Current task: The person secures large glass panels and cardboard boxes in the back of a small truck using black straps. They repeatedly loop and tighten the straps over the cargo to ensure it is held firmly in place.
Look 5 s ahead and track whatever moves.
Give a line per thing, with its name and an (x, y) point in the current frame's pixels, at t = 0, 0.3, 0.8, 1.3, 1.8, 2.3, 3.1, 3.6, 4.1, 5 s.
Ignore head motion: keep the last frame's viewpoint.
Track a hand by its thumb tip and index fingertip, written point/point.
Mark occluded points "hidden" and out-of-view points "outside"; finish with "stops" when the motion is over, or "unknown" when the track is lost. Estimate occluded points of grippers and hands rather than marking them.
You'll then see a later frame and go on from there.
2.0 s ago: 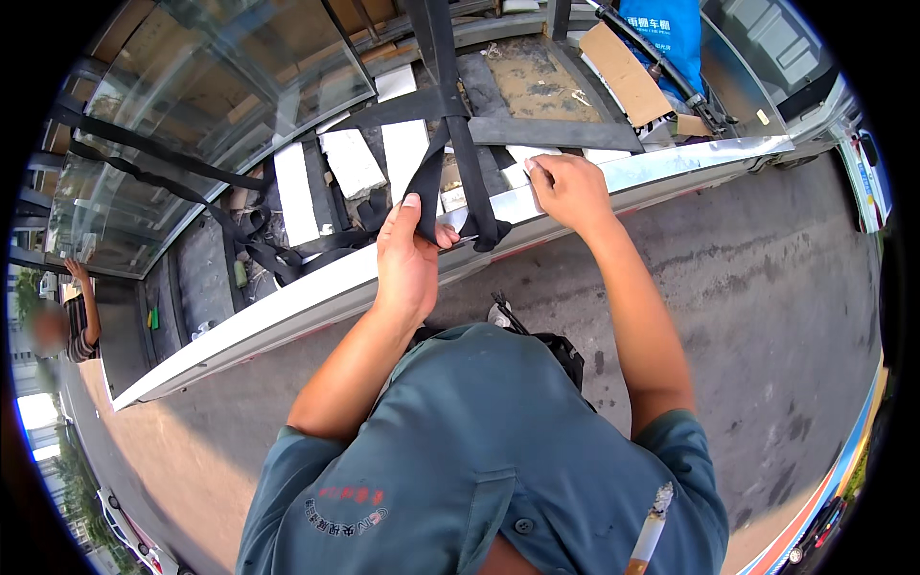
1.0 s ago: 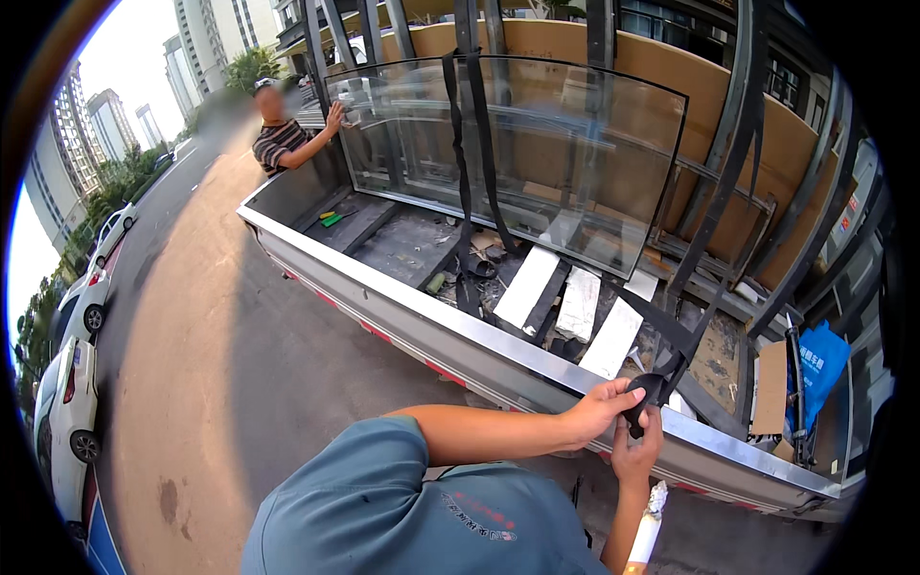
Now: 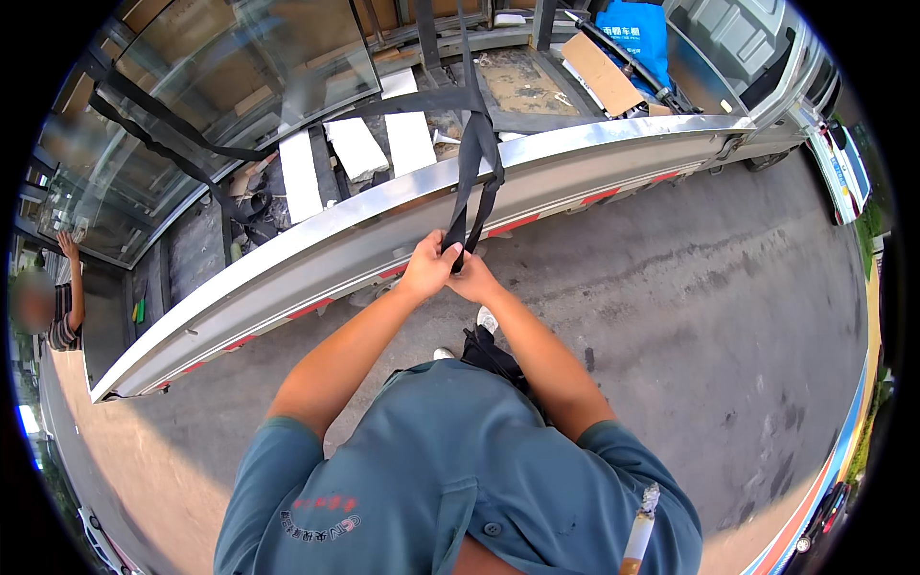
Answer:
long black strap: (464, 201) (412, 193) (446, 115) (588, 106) (527, 174) (470, 267) (462, 302) (441, 308) (450, 270) (530, 124)
left hand: (461, 249)/(461, 250) (416, 191)/(418, 195) (426, 122)/(418, 116) (575, 152)/(549, 132) (563, 190)/(578, 232) (485, 272)/(499, 294) (428, 316)/(442, 321) (440, 334)/(447, 338) (484, 273)/(471, 263) (369, 181)/(383, 171)
right hand: (440, 274)/(443, 264) (508, 224)/(508, 212) (491, 96)/(501, 121) (646, 20)/(585, 37) (553, 198)/(539, 217) (490, 268)/(497, 284) (456, 318)/(467, 311) (427, 341)/(439, 332) (482, 358)/(487, 344) outside

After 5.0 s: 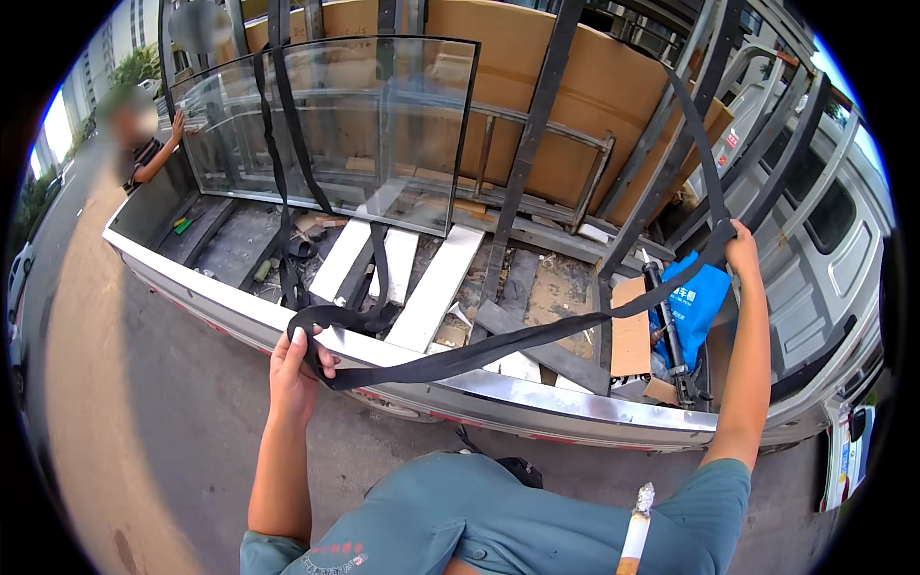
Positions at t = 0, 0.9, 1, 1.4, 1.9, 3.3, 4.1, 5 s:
long black strap: (460, 359) (417, 296) (414, 290) (413, 294) (441, 272) (339, 242) (311, 269) (293, 221)
left hand: (301, 333)/(317, 331) (418, 296)/(426, 243) (408, 295)/(422, 262) (383, 264)/(383, 260) (370, 250)/(371, 247) (290, 111)/(283, 115) (316, 191)/(312, 193) (284, 84)/(294, 94)
right hand: (716, 228)/(715, 220) (449, 325)/(430, 299) (429, 323)/(409, 292) (439, 331)/(421, 301) (492, 296)/(503, 273) (354, 281)/(367, 263) (278, 321)/(296, 313) (326, 307)/(327, 267)

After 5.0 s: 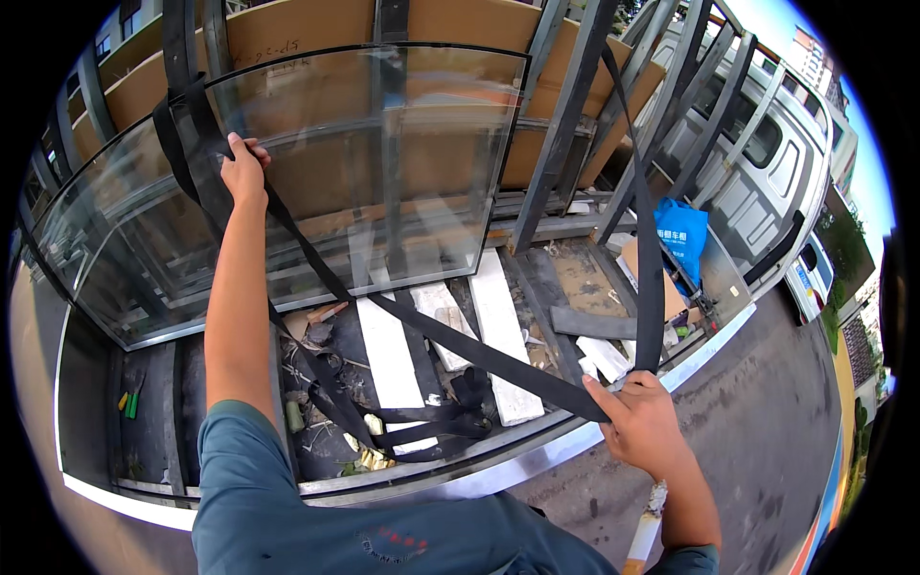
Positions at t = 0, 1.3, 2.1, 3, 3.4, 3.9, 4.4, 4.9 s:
long black strap: (482, 355) (438, 254) (461, 300) (515, 388) (525, 388) (507, 424) (498, 408) (514, 380)
black strap with bundled tail: (316, 367) (358, 369) (306, 316) (383, 372) (342, 388) (242, 328) stops
left hand: (244, 134)/(262, 146) (443, 411)/(435, 406) (281, 276)/(292, 277) (389, 344)/(367, 322) (390, 441)/(393, 431) (339, 353)/(340, 308) (418, 362)/(405, 351) (418, 378)/(408, 364)
right hand: (614, 420)/(596, 386) (449, 323)/(433, 294) (419, 329)/(430, 330) (550, 427)/(577, 427) (553, 420)/(578, 424) (515, 452)/(543, 449) (546, 442)/(560, 438) (609, 409)/(619, 394)

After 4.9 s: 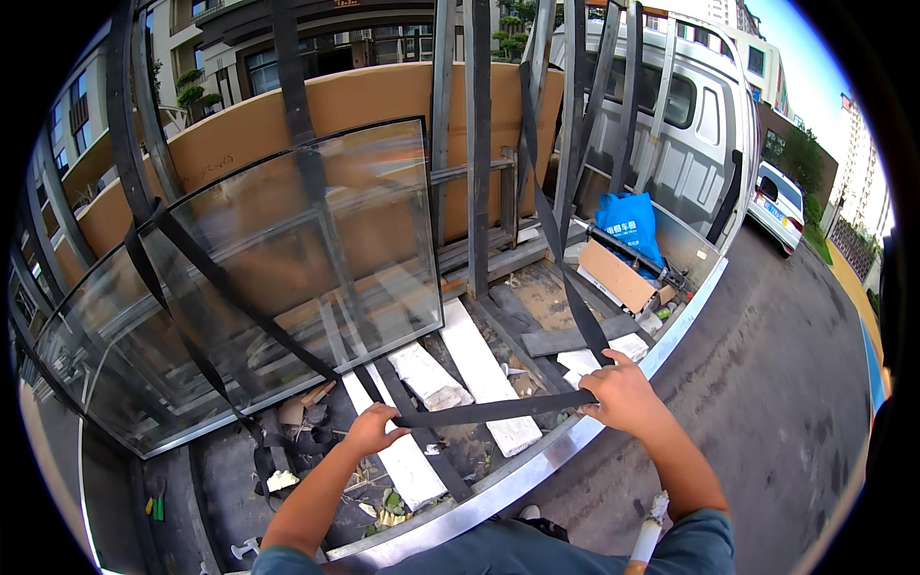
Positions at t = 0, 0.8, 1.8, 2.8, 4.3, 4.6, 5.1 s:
long black strap: (496, 411) (504, 428) (512, 433) (446, 397) stops
black strap with bundled tail: (244, 420) (244, 420) (258, 418) (263, 454) stops
large glass panel: (259, 280) (259, 280) (259, 280) (262, 330) (257, 311) (252, 321) (242, 302)
left hand: (409, 432)/(397, 421) (209, 333)/(180, 322) (272, 429)/(272, 434) (228, 421)/(250, 419) (232, 446)/(256, 435) (232, 441)/(250, 447) (205, 536)/(213, 526)
right hand: (586, 410)/(590, 393) (564, 406)/(570, 405) (564, 406)/(575, 404) (423, 477)/(419, 465) (305, 341)/(296, 297) (361, 487)/(347, 451) (397, 537)/(398, 523)

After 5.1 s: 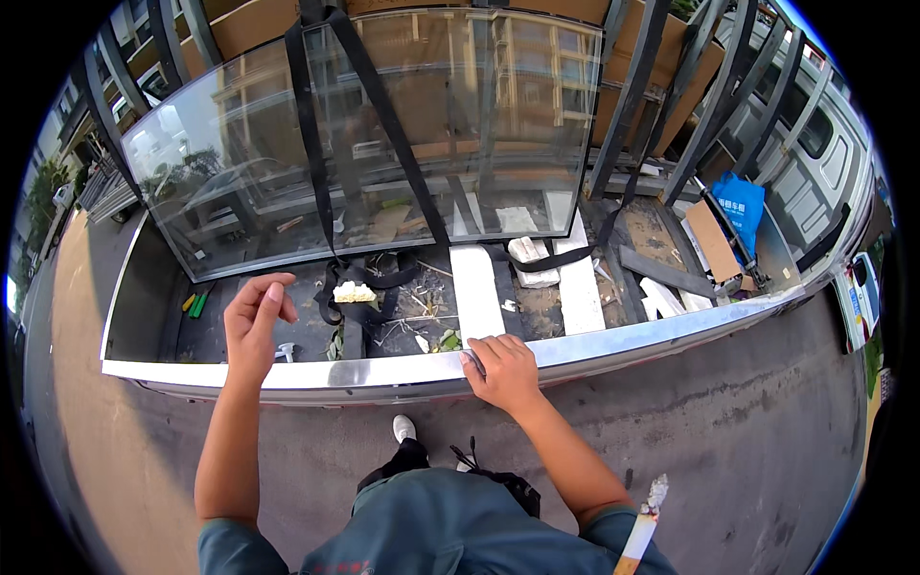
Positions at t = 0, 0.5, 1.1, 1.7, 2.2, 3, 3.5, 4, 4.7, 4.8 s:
lit cigarette: (640, 532) (545, 512) (205, 521) hidden hidden hidden (113, 252) (145, 240) (205, 142) (213, 139)
right hand: (467, 357)/(474, 344) (443, 371)/(442, 354) (225, 475)/(218, 467) (126, 455)/(125, 449) (122, 395)/(125, 390) (149, 305)/(157, 304) (175, 283)/(181, 286) (188, 215)/(195, 218) (207, 128)/(208, 124) (212, 115)/(213, 111)

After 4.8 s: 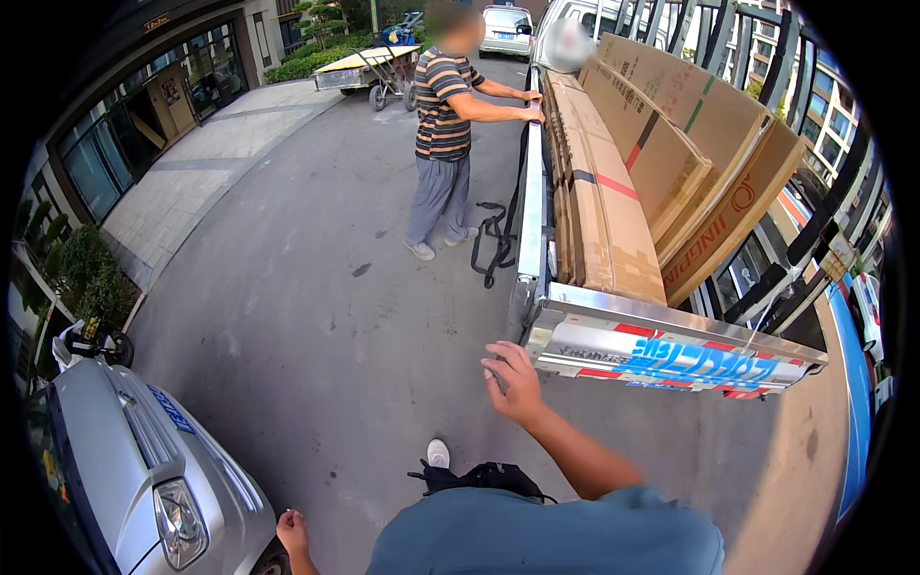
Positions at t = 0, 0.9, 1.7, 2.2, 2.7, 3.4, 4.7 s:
lit cigarette: (292, 515) hidden hidden hidden hidden hidden (407, 282)
left hand: (297, 514)/(297, 513) (308, 385)/(309, 386) (358, 360)/(357, 359) (396, 438)/(393, 438) (405, 440)/(404, 442) (370, 412)/(370, 414) (409, 297)/(410, 290)
right hand: (492, 376)/(489, 365) (588, 263)/(589, 283) (664, 296)/(674, 289) (689, 315)/(690, 312) (688, 314)/(689, 315) (662, 294)/(664, 292) (620, 286)/(625, 291)

